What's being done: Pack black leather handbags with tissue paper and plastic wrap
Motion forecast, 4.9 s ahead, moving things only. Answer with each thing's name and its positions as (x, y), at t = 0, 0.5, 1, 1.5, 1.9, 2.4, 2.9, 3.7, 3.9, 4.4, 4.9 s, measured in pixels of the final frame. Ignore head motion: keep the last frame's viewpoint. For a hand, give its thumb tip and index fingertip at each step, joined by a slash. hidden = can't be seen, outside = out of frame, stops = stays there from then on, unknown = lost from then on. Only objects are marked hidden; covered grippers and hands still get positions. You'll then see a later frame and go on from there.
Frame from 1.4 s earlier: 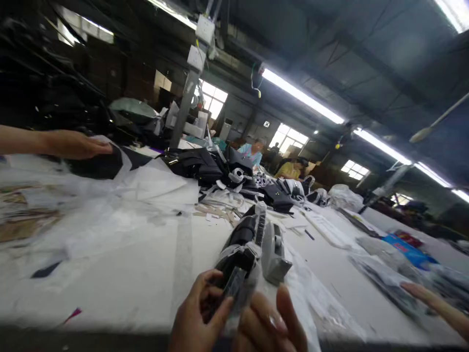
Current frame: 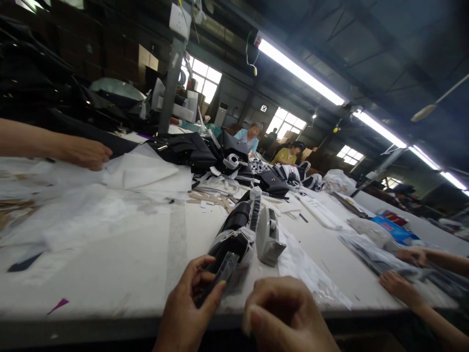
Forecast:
black handbag with tissue and plastic-wrapped straps: (234, 238) (236, 234) (233, 237) (233, 235) (237, 235) (239, 238) (239, 238) (243, 228) (243, 224) (242, 234) (234, 237)
left hand: (223, 281)/(212, 261) (221, 279)/(212, 255) (222, 284)/(224, 261) (225, 282)/(227, 268) (232, 282)/(233, 275) (235, 287)/(231, 285) (247, 299)/(233, 297) (223, 299)/(221, 308) (223, 298)/(223, 304) (232, 298)/(225, 300) (236, 295)/(227, 294)
right hand: (237, 300)/(237, 318) (226, 264)/(229, 283) (225, 264)/(229, 285) (229, 274)/(226, 286) (237, 281)/(227, 287) (235, 278)/(224, 275) (228, 277)/(219, 288) (216, 277)/(217, 280) (223, 282)/(223, 285) (232, 286)/(224, 294) (270, 290)/(255, 293)

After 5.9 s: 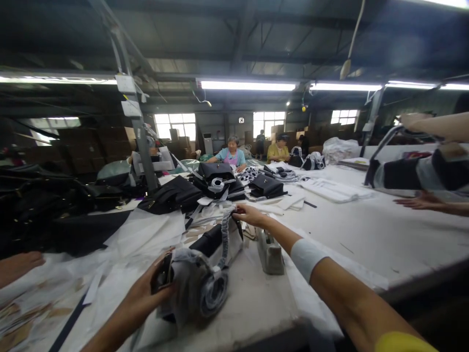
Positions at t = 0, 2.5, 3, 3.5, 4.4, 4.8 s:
black handbag with tissue and plastic-wrapped straps: (205, 262) (210, 270) (210, 270) (210, 270) (214, 278) (213, 280)
right hand: (231, 215)/(232, 213) (350, 281)/(328, 259) (321, 267)/(316, 260) (317, 275)/(313, 268) (241, 334)/(240, 324) outside

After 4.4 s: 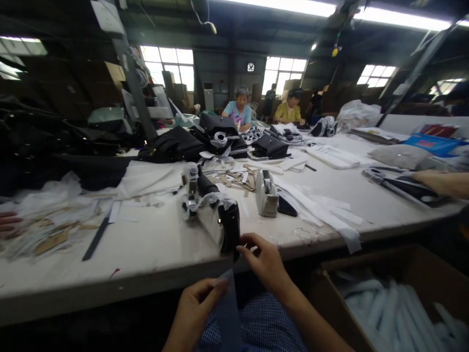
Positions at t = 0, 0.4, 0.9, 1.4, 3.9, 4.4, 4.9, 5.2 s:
black handbag with tissue and plastic-wrapped straps: (216, 213) (216, 214) (215, 214) (216, 212) hidden (190, 200) stops
clear plastic strap sleeve: (227, 308) (207, 328) (210, 326) (222, 301) hidden (181, 265) stops
left hand: (227, 281)/(230, 287) (215, 294)/(213, 299) (220, 290)/(221, 291) (231, 271)/(234, 266) unknown
right hand: (238, 247)/(238, 242) (228, 264)/(229, 271) (223, 265)/(222, 270) (235, 257)/(230, 253) unknown

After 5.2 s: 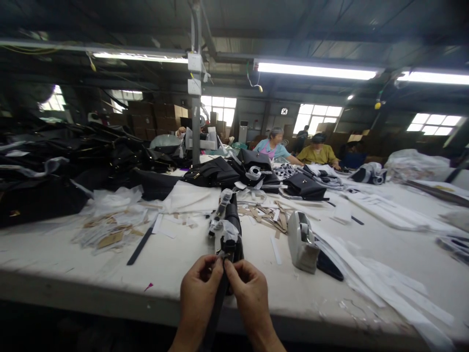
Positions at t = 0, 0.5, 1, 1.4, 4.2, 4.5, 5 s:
clear plastic strap sleeve: (216, 305) (217, 298) (218, 299) (218, 287) (224, 292) (222, 302) (220, 297)
left hand: (224, 259)/(222, 261) (218, 254)/(220, 261) (222, 272)/(219, 270) (221, 284)/(230, 272) (230, 277)/(223, 271) (229, 280)/(227, 272) (225, 279)/(219, 262)
right hand: (225, 261)/(226, 278) (226, 261)/(227, 279) (226, 257)/(230, 281) (226, 255)/(230, 280) (268, 273)/(266, 285) (223, 270)/(227, 283) (222, 263)/(231, 281)

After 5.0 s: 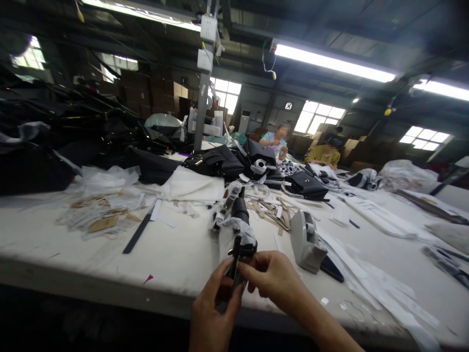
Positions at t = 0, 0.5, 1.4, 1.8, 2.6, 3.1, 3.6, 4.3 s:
black handbag with tissue and plastic-wrapped straps: (235, 225) (240, 226) (242, 225) (242, 226) (241, 225) (240, 228) (240, 236) (235, 238)
clear plastic strap sleeve: (232, 298) (238, 287) (229, 302) (231, 304) (233, 322) (232, 316) (236, 307) hidden
left hand: (241, 281)/(231, 260) (244, 285)/(241, 263) (242, 285)/(235, 264) (244, 286)/(230, 257) (241, 293)/(231, 265) unknown
right hand: (237, 263)/(246, 283) (251, 276)/(247, 288) (242, 266)/(238, 274) (240, 275)/(238, 278) (245, 271)/(241, 273) (242, 269)/(246, 274) (269, 252)/(266, 236) (249, 243)/(251, 219)

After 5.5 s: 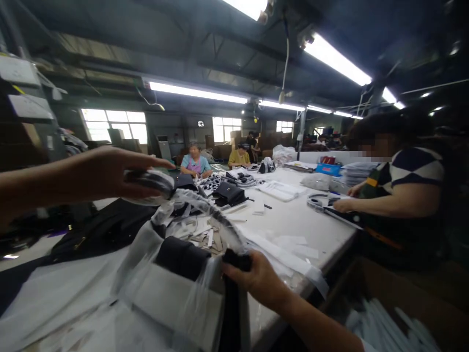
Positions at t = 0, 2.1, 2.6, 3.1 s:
black handbag with tissue and plastic-wrapped straps: (183, 293) (309, 216) stops
black leather handbag with wrapped handle: (229, 195) (226, 193) (200, 198) (137, 339)
right hand: (223, 265)/(225, 271) (216, 187)/(217, 186) (195, 141)/(198, 148) (43, 221)/(64, 226)

